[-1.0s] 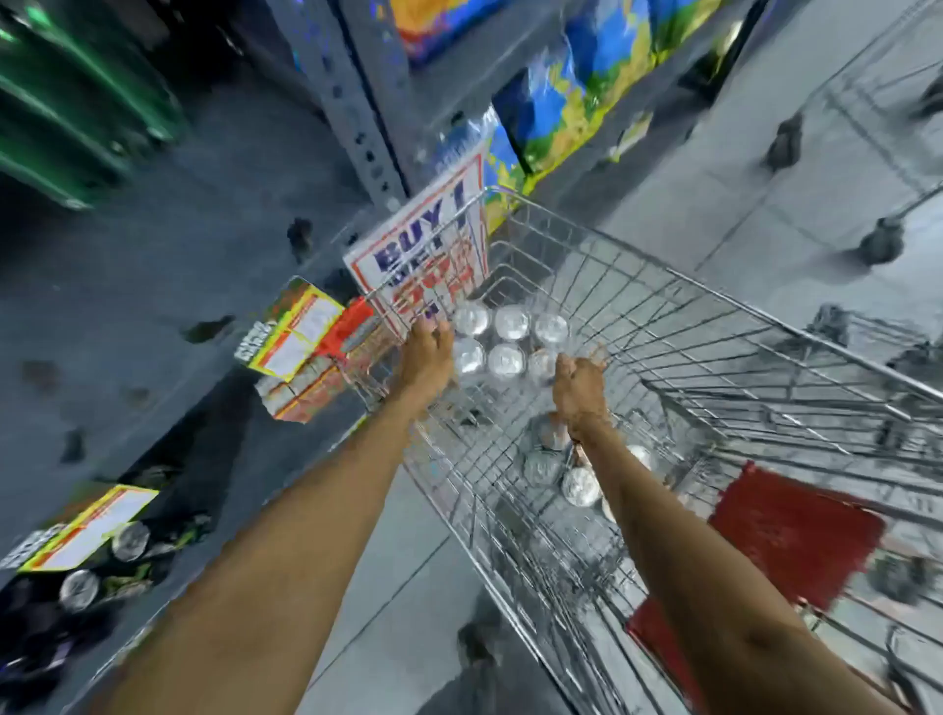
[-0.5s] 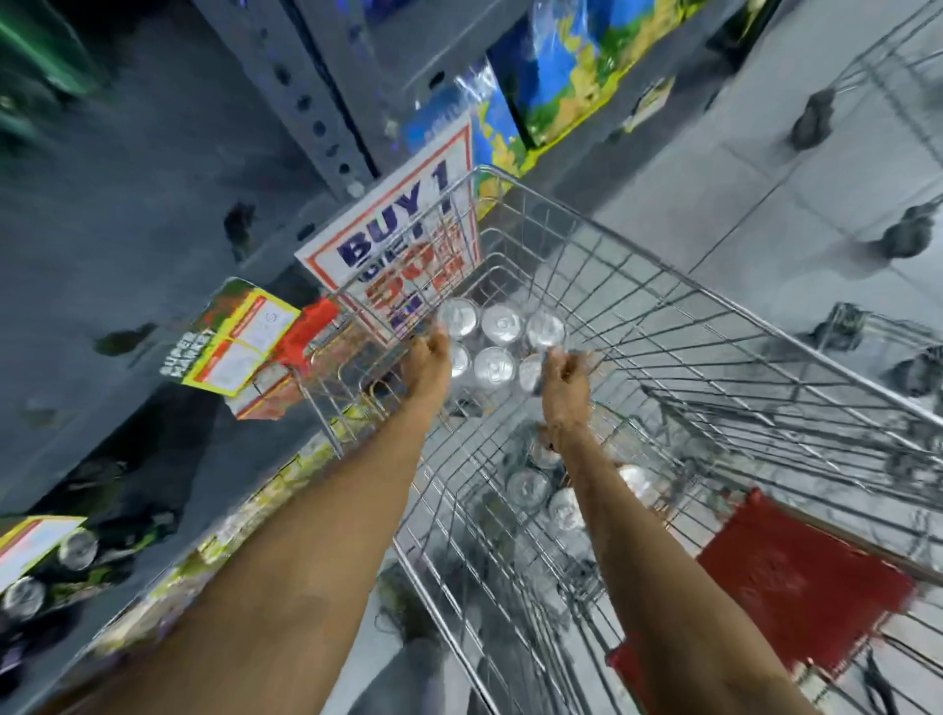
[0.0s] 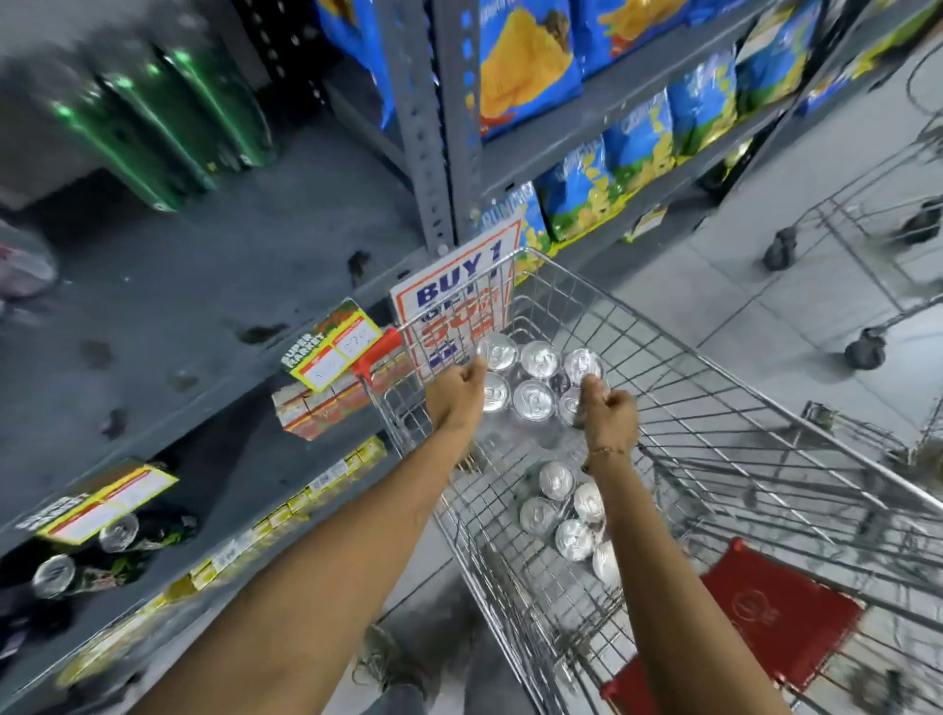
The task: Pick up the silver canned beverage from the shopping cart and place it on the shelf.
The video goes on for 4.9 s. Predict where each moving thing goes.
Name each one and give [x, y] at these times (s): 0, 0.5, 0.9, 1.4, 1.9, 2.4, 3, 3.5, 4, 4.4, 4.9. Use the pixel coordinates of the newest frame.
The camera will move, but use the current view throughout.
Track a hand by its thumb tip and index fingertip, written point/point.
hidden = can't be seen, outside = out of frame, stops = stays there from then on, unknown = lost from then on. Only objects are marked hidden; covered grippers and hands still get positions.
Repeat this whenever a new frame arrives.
silver Diet Coke can six-pack: [533, 388] [407, 308] outside outside outside stops
green soda can six-pack: [575, 519] [575, 519] [575, 519] [575, 519] [575, 519] [575, 519] [585, 527] [579, 524] [601, 467] [447, 366] [166, 273]
left hand: [487, 352]/[477, 389] [255, 239]/[285, 314] outside outside outside [84, 406]/[117, 402] [572, 504]/[547, 479] [571, 478]/[547, 503] [573, 418]/[543, 462] [349, 307]/[352, 367] outside/[26, 285]
right hand: [591, 371]/[588, 395] [488, 236]/[505, 300] outside/[62, 275] outside outside [236, 378]/[228, 374] [653, 552]/[655, 560] [635, 532]/[635, 555] [667, 447]/[655, 494] [530, 295]/[552, 341] [173, 122]/[292, 153]

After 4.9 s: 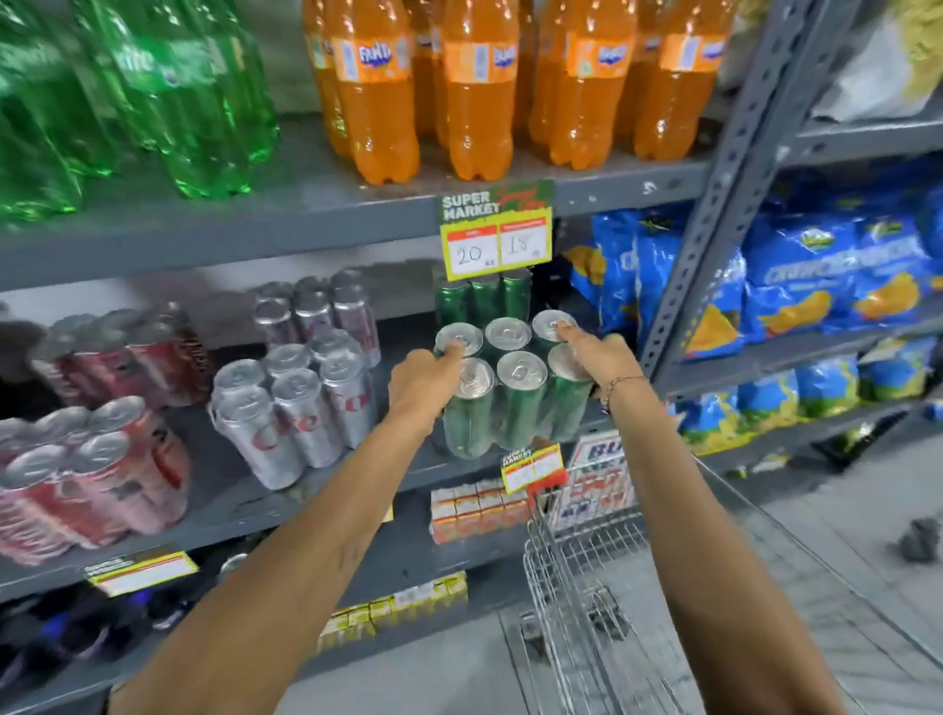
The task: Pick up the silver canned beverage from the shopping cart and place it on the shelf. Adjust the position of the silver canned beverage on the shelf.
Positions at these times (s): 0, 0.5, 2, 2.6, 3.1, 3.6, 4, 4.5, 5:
silver Diet Coke can six-pack: [295, 408] [295, 408] [295, 408] [295, 408] [295, 408] [316, 402] [335, 407] [330, 416] [329, 420]
green soda can six-pack: [511, 383] [510, 356] [523, 354] [529, 375] stops
left hand: [459, 338]/[449, 369] [455, 329]/[446, 367] [466, 356]/[496, 352] unknown
right hand: [556, 321]/[582, 343] [528, 301]/[547, 328] [574, 341]/[547, 349] [592, 359]/[562, 364] [565, 314]/[558, 297] [380, 344]/[347, 361] [402, 367]/[371, 378] [396, 375]/[367, 389] [395, 376]/[367, 391]

